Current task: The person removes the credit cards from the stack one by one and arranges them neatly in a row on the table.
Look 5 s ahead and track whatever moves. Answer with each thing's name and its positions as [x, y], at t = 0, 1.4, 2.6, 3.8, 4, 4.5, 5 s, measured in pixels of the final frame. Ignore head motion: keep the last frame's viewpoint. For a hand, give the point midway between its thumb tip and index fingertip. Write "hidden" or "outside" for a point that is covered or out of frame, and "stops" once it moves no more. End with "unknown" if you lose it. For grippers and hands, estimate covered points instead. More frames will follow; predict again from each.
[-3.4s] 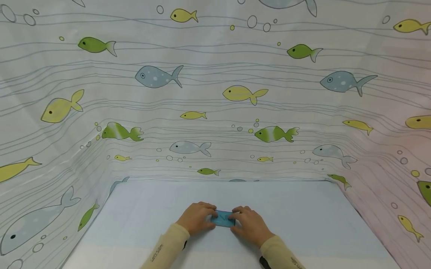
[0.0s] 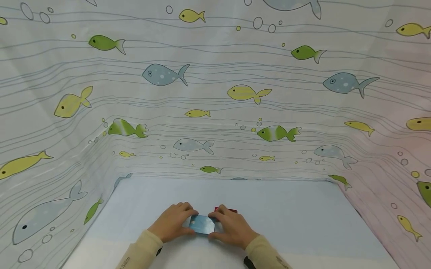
light blue VIP card: [201, 224] [152, 240] stops
left hand: [192, 225] [141, 244] [143, 244] [200, 214] [208, 215] [215, 216] [215, 216]
right hand: [204, 228] [153, 245] [156, 241] [215, 212] [222, 214] [228, 218] [228, 218]

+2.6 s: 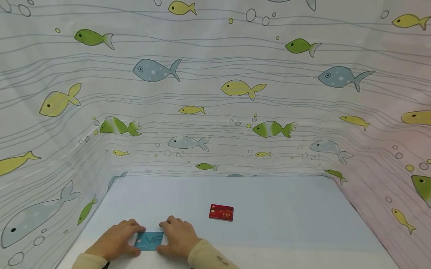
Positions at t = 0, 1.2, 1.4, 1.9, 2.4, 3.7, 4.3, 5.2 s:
red VIP card: [222, 213] [222, 213] [222, 213] [222, 213] [222, 212] [219, 211] [205, 214] [185, 230]
left hand: [139, 244] [196, 212] [203, 212] [211, 213] [211, 214] [208, 211] [195, 216] [175, 231]
right hand: [152, 240] [210, 209] [218, 211] [224, 215] [224, 215] [221, 214] [209, 217] [189, 232]

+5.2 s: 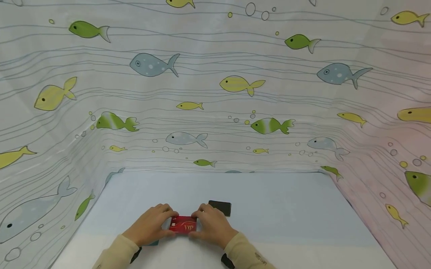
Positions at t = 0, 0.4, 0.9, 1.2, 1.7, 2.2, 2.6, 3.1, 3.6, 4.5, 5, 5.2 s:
red VIP card: [183, 225] [178, 231] [177, 235] stops
left hand: [173, 226] [167, 232] [166, 237] [166, 239] [166, 239] [169, 234] [180, 221] [199, 211] [209, 209] stops
right hand: [187, 228] [181, 233] [180, 238] [179, 239] [179, 239] [183, 232] [197, 220] [218, 209] stops

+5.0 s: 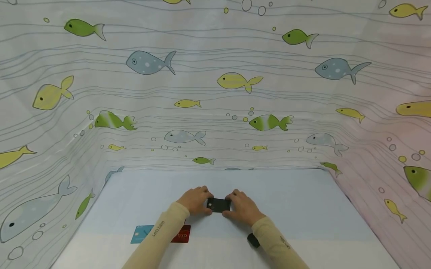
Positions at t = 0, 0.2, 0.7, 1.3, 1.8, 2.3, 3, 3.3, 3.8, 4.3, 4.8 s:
black card: [219, 205] [219, 206] [219, 205] [219, 205] [219, 205] [219, 204] [218, 207] [217, 209] [216, 212] [212, 220] [209, 229]
left hand: [208, 207] [208, 207] [208, 207] [208, 207] [207, 207] [208, 205] [208, 207] [207, 210] [205, 214] [201, 223] [199, 231]
right hand: [221, 208] [220, 208] [220, 208] [221, 209] [221, 208] [221, 207] [221, 209] [220, 212] [218, 215] [215, 224] [212, 232]

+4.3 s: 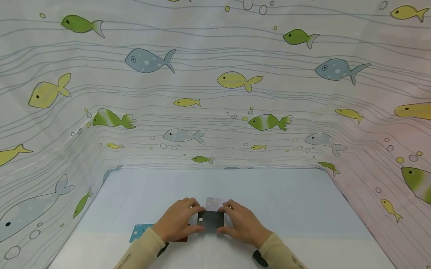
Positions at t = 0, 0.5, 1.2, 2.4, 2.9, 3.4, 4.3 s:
black card: [211, 220] [208, 228] [205, 233] stops
left hand: [200, 222] [198, 230] [194, 235] [193, 236] [193, 229] [194, 220] [204, 206]
right hand: [214, 223] [211, 231] [207, 236] [207, 236] [212, 229] [223, 219] [221, 208]

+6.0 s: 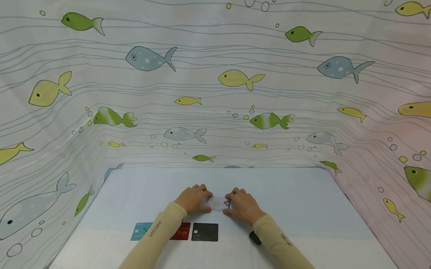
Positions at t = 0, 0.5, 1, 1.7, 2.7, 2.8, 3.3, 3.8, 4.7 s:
pale lilac patterned card: [218, 203] [218, 203] [219, 203] [223, 205] [233, 218] [234, 221] [234, 231] stops
left hand: [207, 204] [207, 204] [208, 203] [211, 206] [222, 220] [222, 222] [223, 233] stops
right hand: [221, 206] [221, 206] [222, 205] [226, 208] [239, 222] [239, 224] [239, 235] stops

